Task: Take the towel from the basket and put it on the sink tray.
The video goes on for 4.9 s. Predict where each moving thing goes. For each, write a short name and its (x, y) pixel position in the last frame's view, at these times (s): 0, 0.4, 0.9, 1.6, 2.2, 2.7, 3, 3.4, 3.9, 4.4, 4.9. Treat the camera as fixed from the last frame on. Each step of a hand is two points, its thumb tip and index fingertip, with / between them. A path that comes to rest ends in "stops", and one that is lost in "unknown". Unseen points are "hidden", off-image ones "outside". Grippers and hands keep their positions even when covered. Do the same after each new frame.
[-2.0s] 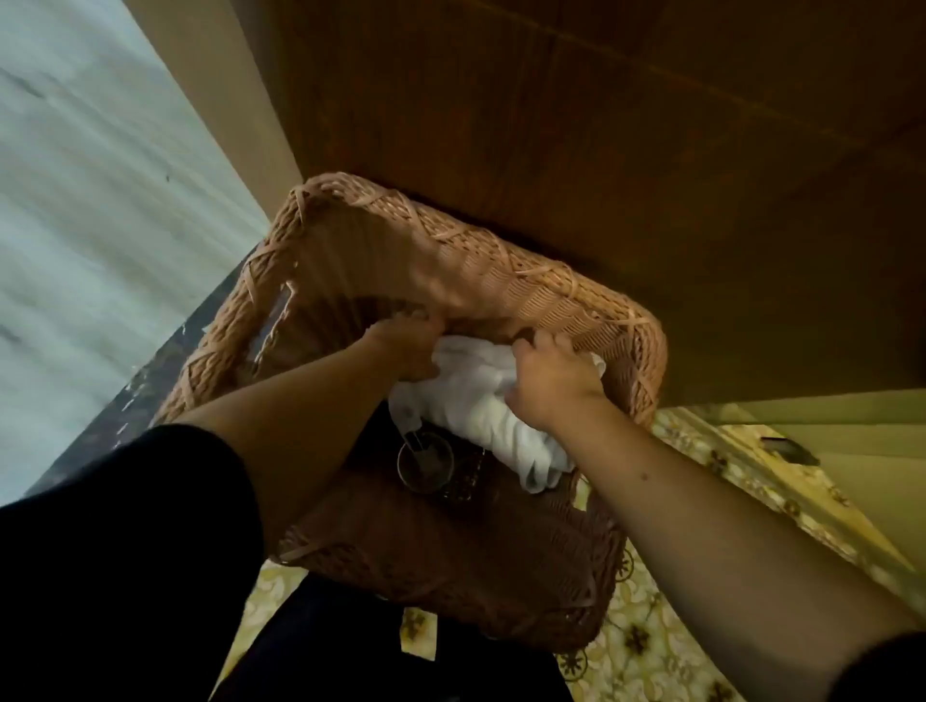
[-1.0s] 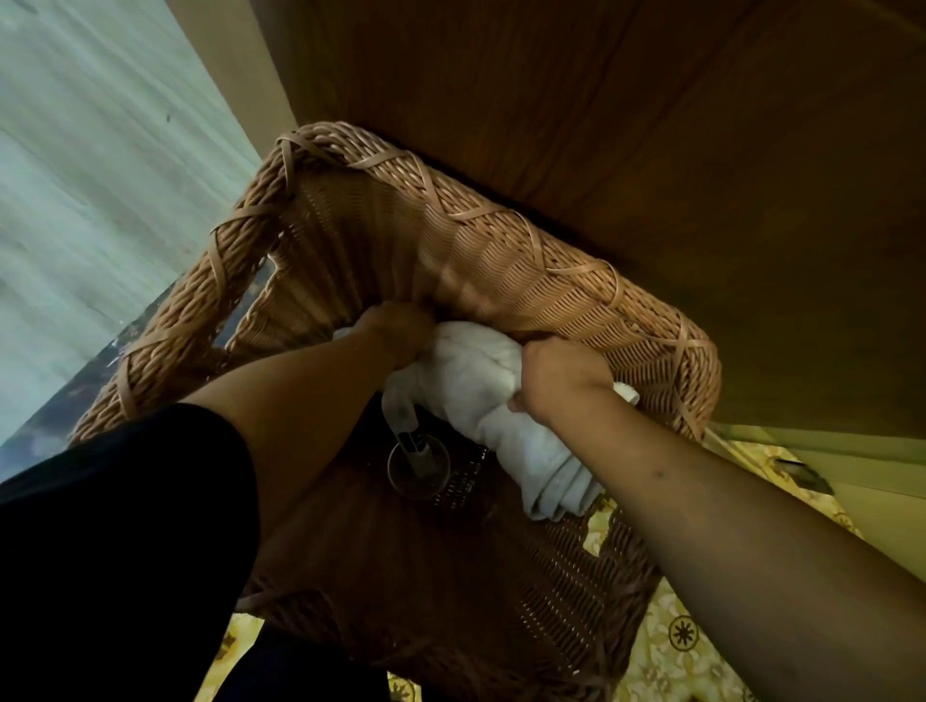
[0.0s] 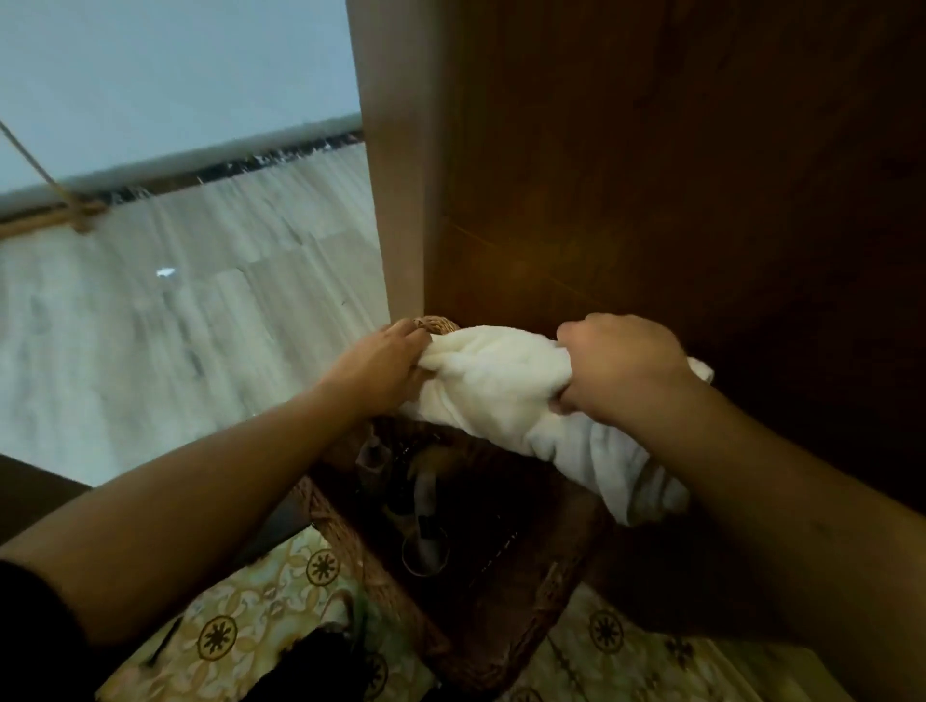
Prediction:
white folded towel: (518, 394) (370, 378) hidden hidden hidden hidden hidden hidden hidden hidden hidden
left hand: (433, 365)/(423, 352) (268, 325)/(251, 300) outside unknown
right hand: (553, 392)/(566, 358) (442, 333)/(461, 284) outside unknown

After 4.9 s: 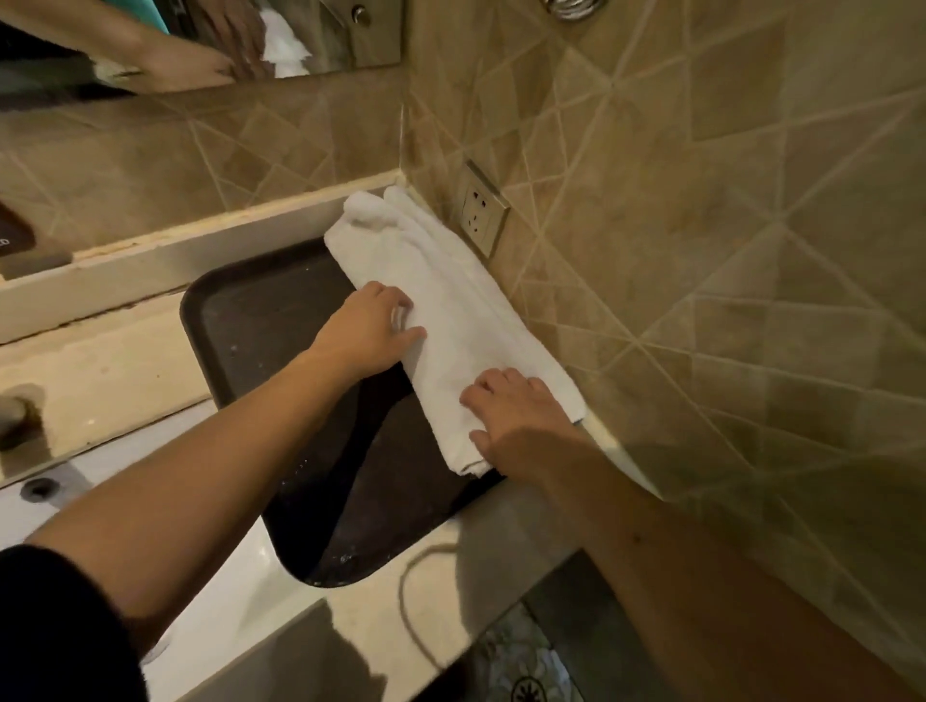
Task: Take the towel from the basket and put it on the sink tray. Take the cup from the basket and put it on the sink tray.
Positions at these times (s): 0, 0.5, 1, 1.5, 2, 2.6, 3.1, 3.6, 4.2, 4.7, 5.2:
left hand: (422, 329)/(407, 307) (652, 658)/(637, 648) unknown
right hand: (468, 426)/(461, 391) (696, 680)/(705, 685) unknown

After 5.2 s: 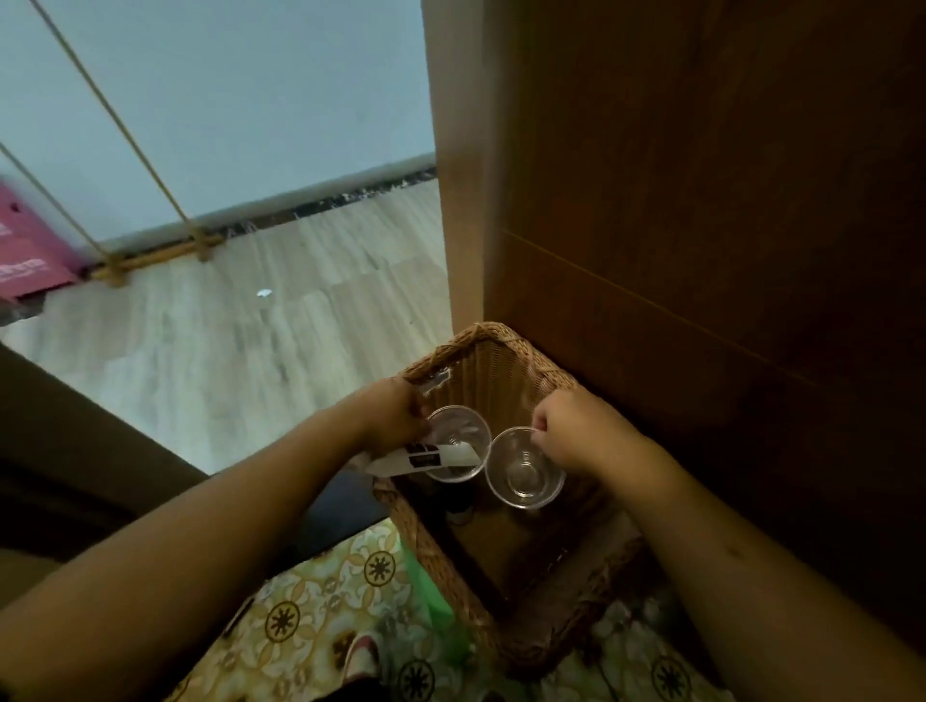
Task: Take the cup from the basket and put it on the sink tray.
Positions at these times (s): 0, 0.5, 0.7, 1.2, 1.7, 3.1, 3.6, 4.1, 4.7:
clear plastic cup with toothbrush packet: (454, 444) (60, 567) outside hidden hidden hidden hidden hidden hidden
empty clear plastic cup: (524, 468) (212, 517) outside outside outside hidden outside outside hidden
left hand: (430, 426)/(423, 432) (61, 549)/(65, 572) outside unknown
right hand: (536, 433)/(536, 439) (214, 467)/(228, 471) outside outside outside outside outside outside outside

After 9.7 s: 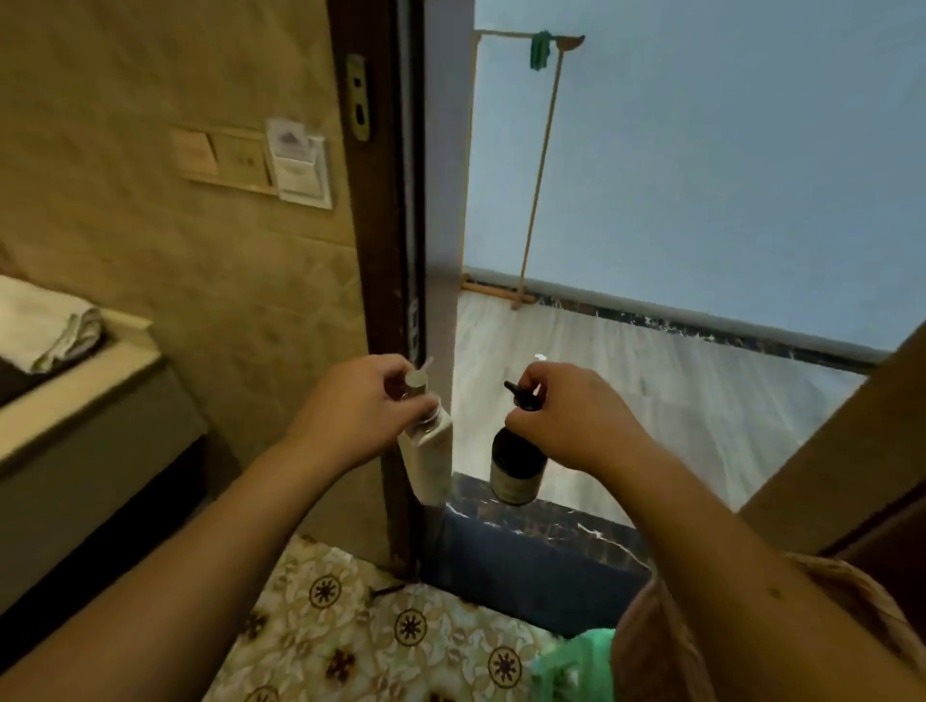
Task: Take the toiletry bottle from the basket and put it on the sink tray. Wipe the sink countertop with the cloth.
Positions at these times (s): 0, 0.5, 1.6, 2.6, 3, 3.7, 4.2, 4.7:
white pump bottle: (427, 452) outside outside outside outside outside outside outside
dark pump bottle: (517, 460) (104, 528) outside outside outside outside outside outside
left hand: (438, 398)/(425, 398) outside outside outside outside outside outside outside
right hand: (501, 413)/(510, 393) (76, 487)/(88, 471) outside outside outside outside outside outside

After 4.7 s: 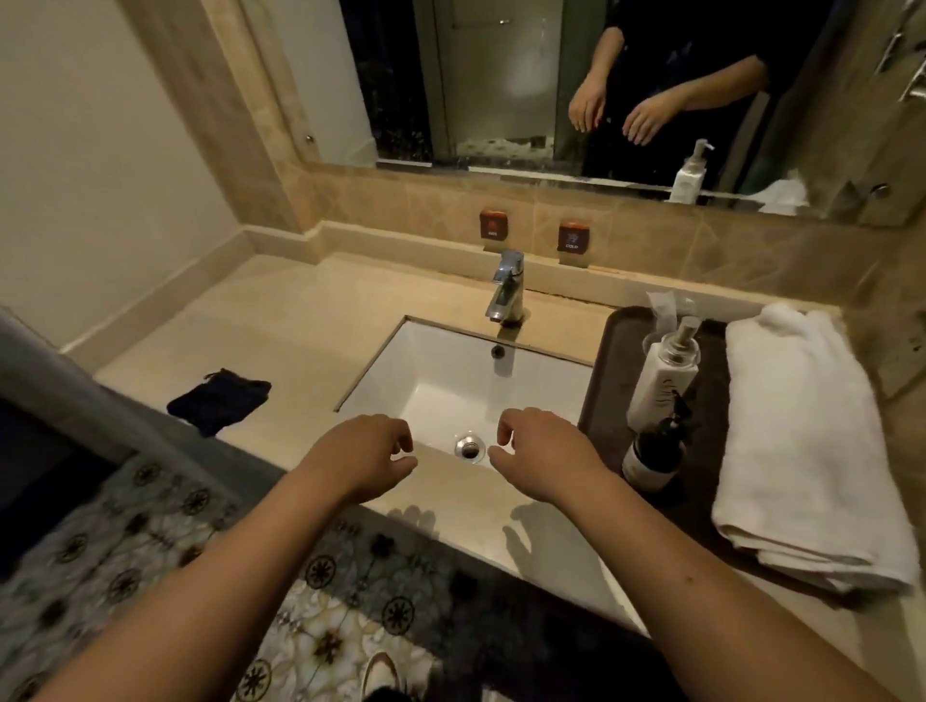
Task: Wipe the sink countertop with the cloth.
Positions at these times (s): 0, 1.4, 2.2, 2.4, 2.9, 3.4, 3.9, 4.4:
dark cleaning cloth: (218, 401) (217, 392) (272, 389) (289, 390) (331, 368) (264, 341) (328, 375) (302, 312)
left hand: (418, 455)/(411, 443) (155, 407)/(163, 391) (212, 368)/(242, 312) (207, 358)/(243, 307) (198, 357)/(237, 303) unknown
right hand: (488, 442)/(500, 444) (178, 406)/(203, 384) (234, 382)/(266, 365) (252, 377)/(292, 364) (305, 343)/(338, 339) (232, 333)/(254, 321) (297, 358)/(330, 352) (271, 300)/(294, 292)

